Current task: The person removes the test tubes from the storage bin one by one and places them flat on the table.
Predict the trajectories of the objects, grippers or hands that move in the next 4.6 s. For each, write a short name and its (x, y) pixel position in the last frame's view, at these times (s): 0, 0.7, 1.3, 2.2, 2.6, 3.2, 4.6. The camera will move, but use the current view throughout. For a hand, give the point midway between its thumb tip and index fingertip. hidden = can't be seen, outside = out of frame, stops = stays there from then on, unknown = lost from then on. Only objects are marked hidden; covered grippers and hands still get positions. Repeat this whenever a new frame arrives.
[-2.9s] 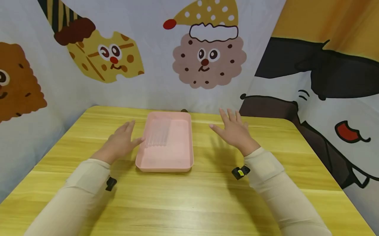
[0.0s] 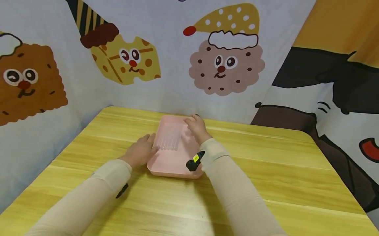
clear test tube: (178, 136) (178, 136) (178, 136) (178, 136) (178, 138) (179, 137) (184, 132)
right hand: (189, 116) (188, 122) (185, 126) (181, 128) (181, 128) (182, 129) (188, 121)

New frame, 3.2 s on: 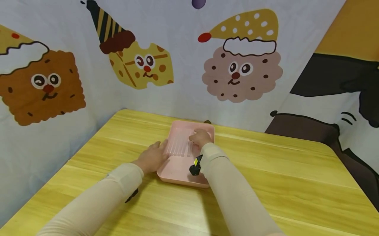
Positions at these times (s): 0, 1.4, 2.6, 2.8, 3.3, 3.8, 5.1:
clear test tube: (190, 143) (195, 138) (220, 138) (223, 141) (224, 145) (224, 149) (225, 154)
right hand: (193, 134) (199, 126) (223, 127) (226, 130) (227, 136) (227, 140) (228, 145)

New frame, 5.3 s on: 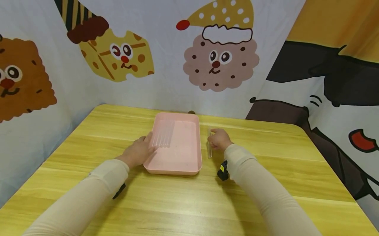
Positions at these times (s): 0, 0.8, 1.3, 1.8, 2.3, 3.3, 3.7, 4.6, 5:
right hand: (211, 135) (211, 135) (212, 134) (214, 128) (216, 120) (208, 112) (204, 109) (191, 109) (187, 110)

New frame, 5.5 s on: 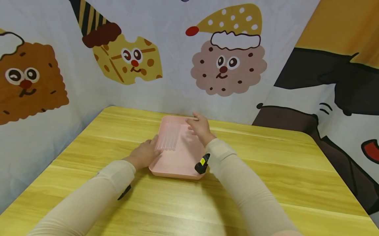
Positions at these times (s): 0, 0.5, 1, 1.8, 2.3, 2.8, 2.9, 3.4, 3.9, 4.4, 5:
right hand: (190, 115) (189, 117) (188, 119) (186, 122) (184, 125) (181, 127) (181, 127) (180, 129) stops

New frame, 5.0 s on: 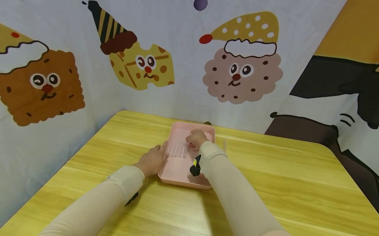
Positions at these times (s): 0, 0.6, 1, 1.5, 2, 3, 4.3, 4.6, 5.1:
clear test tube: (187, 144) (189, 144) (190, 142) (193, 141) (197, 140) (213, 137) (228, 145) (231, 148) (234, 153)
right hand: (190, 136) (192, 134) (194, 133) (198, 131) (202, 128) (216, 127) (232, 135) (234, 138) (237, 143)

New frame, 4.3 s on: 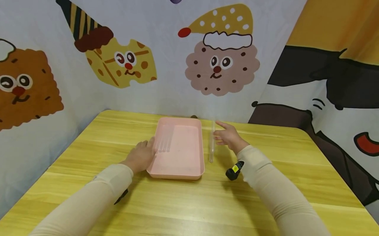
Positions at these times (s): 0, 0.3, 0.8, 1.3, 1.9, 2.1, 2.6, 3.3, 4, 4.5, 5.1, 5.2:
clear test tube: (213, 136) (216, 139) (219, 144) (219, 147) stops
right hand: (216, 127) (218, 130) (221, 134) (221, 138) (220, 139) (220, 139) (220, 139) (221, 139) (221, 139) (222, 137) (222, 124) (222, 124)

